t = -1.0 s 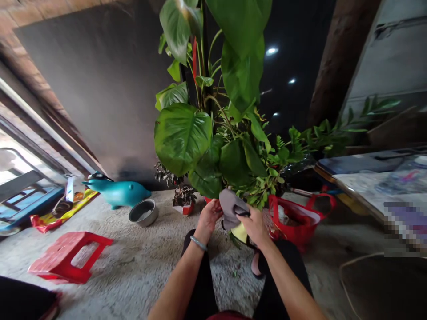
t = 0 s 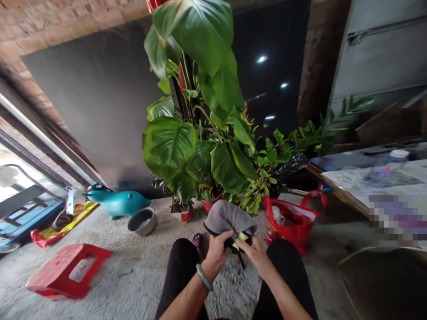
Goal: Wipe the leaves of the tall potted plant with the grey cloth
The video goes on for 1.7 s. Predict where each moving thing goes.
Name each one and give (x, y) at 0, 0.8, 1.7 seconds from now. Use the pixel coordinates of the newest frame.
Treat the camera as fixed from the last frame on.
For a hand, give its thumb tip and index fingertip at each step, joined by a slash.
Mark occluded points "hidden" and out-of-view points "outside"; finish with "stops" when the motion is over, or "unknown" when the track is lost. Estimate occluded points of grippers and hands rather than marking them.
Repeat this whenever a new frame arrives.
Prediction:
grey cloth with yellow underside: (230, 221) (231, 206) (234, 189)
left hand: (233, 232)/(225, 224) (222, 214)/(224, 204) (226, 198)/(228, 187)
right hand: (237, 239)/(239, 239) (257, 179)/(245, 184) (238, 189)/(240, 190)

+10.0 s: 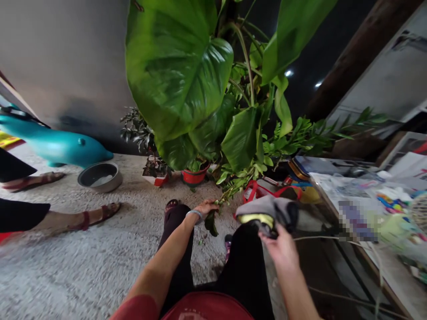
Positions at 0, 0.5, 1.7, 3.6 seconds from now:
grey cloth with yellow underside: (268, 214) (234, 216) (225, 213) (250, 211)
right hand: (271, 220)/(274, 220) (244, 222)/(246, 219) (238, 217)/(242, 216) (260, 213)/(260, 210)

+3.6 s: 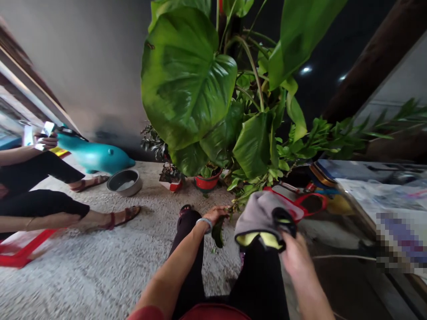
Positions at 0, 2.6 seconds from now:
grey cloth with yellow underside: (264, 220) (246, 238)
right hand: (275, 223)/(275, 220) (263, 239)/(263, 230)

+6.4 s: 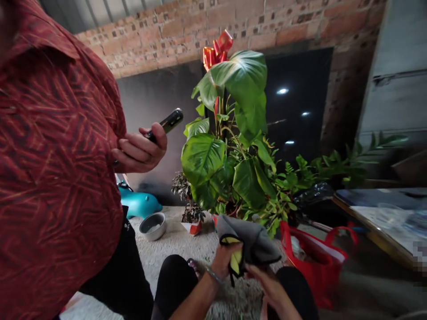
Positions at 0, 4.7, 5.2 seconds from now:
grey cloth with yellow underside: (246, 242) (203, 206) (208, 209)
left hand: (243, 247)/(237, 244) (201, 206)/(201, 202) (205, 211)/(206, 206)

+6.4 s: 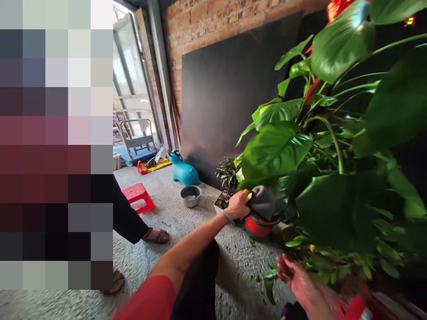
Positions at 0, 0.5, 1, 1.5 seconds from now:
grey cloth with yellow underside: (262, 202) (277, 218) (291, 234) (321, 282)
right hand: (283, 262)/(285, 258) (323, 285)/(330, 291) (336, 259)/(333, 264) (327, 268)/(332, 268)

